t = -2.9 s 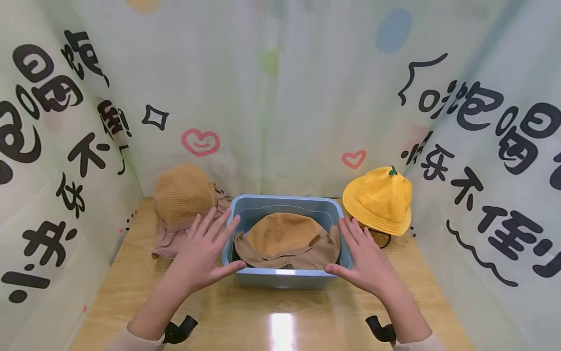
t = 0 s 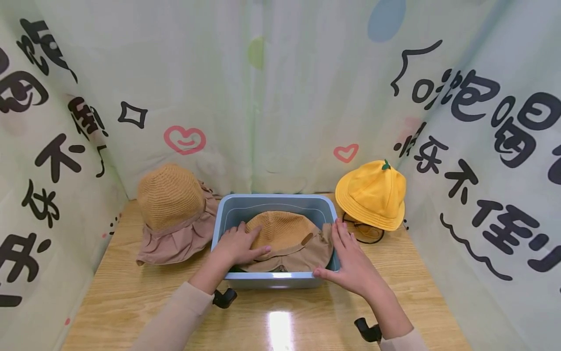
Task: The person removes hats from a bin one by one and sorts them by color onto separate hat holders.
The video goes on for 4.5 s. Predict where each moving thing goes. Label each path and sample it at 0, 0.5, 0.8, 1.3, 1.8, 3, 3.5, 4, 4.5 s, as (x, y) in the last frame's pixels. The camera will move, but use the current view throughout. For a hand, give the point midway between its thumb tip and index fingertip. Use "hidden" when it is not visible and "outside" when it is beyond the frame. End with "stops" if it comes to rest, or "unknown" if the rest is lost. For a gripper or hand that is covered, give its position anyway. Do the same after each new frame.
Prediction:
tan woven sun hat with brown brim: (284, 240) (283, 240) (284, 239) (283, 237) (280, 233) (257, 201) (229, 188) (201, 176) (178, 170)
left hand: (274, 235) (274, 234) (272, 226) (269, 219) (268, 216) (241, 185) (206, 168) (169, 156) (139, 152)

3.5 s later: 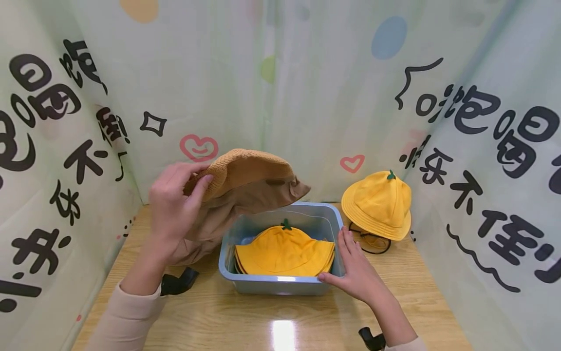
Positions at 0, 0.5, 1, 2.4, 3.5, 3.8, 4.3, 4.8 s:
tan woven sun hat with brown brim: (241, 188) (216, 177) (196, 171) (178, 175) (182, 183) (181, 187) (180, 188) (176, 189)
left hand: (220, 170) (188, 159) (161, 155) (152, 162) (178, 174) (180, 176) (184, 169) (178, 156)

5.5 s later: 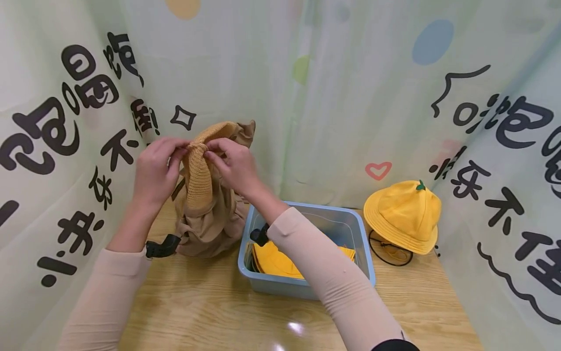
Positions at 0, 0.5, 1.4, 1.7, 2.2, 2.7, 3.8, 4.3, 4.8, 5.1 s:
tan woven sun hat with brown brim: (202, 181) (202, 172) (205, 177) (205, 178) (201, 174) (205, 183) (208, 190) stops
left hand: (198, 146) (186, 138) (194, 161) (197, 161) (181, 155) (183, 165) (221, 185) stops
right hand: (215, 151) (220, 143) (223, 163) (222, 163) (237, 159) (245, 168) (225, 178) (224, 183) stops

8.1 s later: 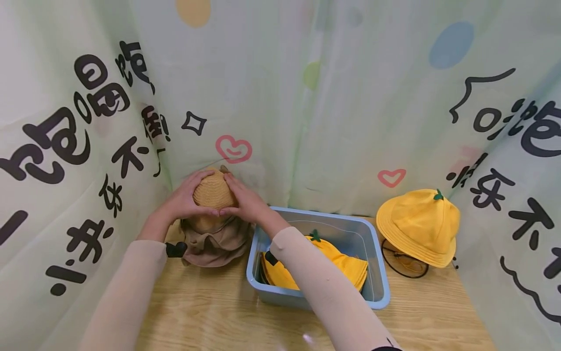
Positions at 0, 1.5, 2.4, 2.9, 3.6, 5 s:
left hand: (226, 191) (226, 191) (226, 194) (231, 191) (254, 216) (284, 261)

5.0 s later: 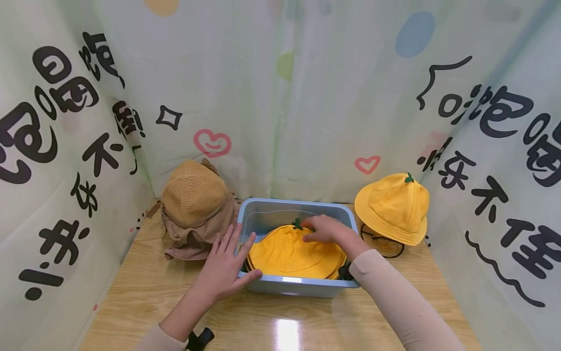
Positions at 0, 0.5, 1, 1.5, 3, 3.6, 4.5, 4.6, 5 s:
yellow bucket hat with green sprout: (295, 253) (297, 253) (295, 254) (296, 251) (301, 240) (317, 221) (348, 208) (351, 205) (364, 202)
right hand: (309, 231) (313, 234) (313, 234) (312, 230) (324, 209) (341, 197) (370, 185) (373, 183) (391, 177)

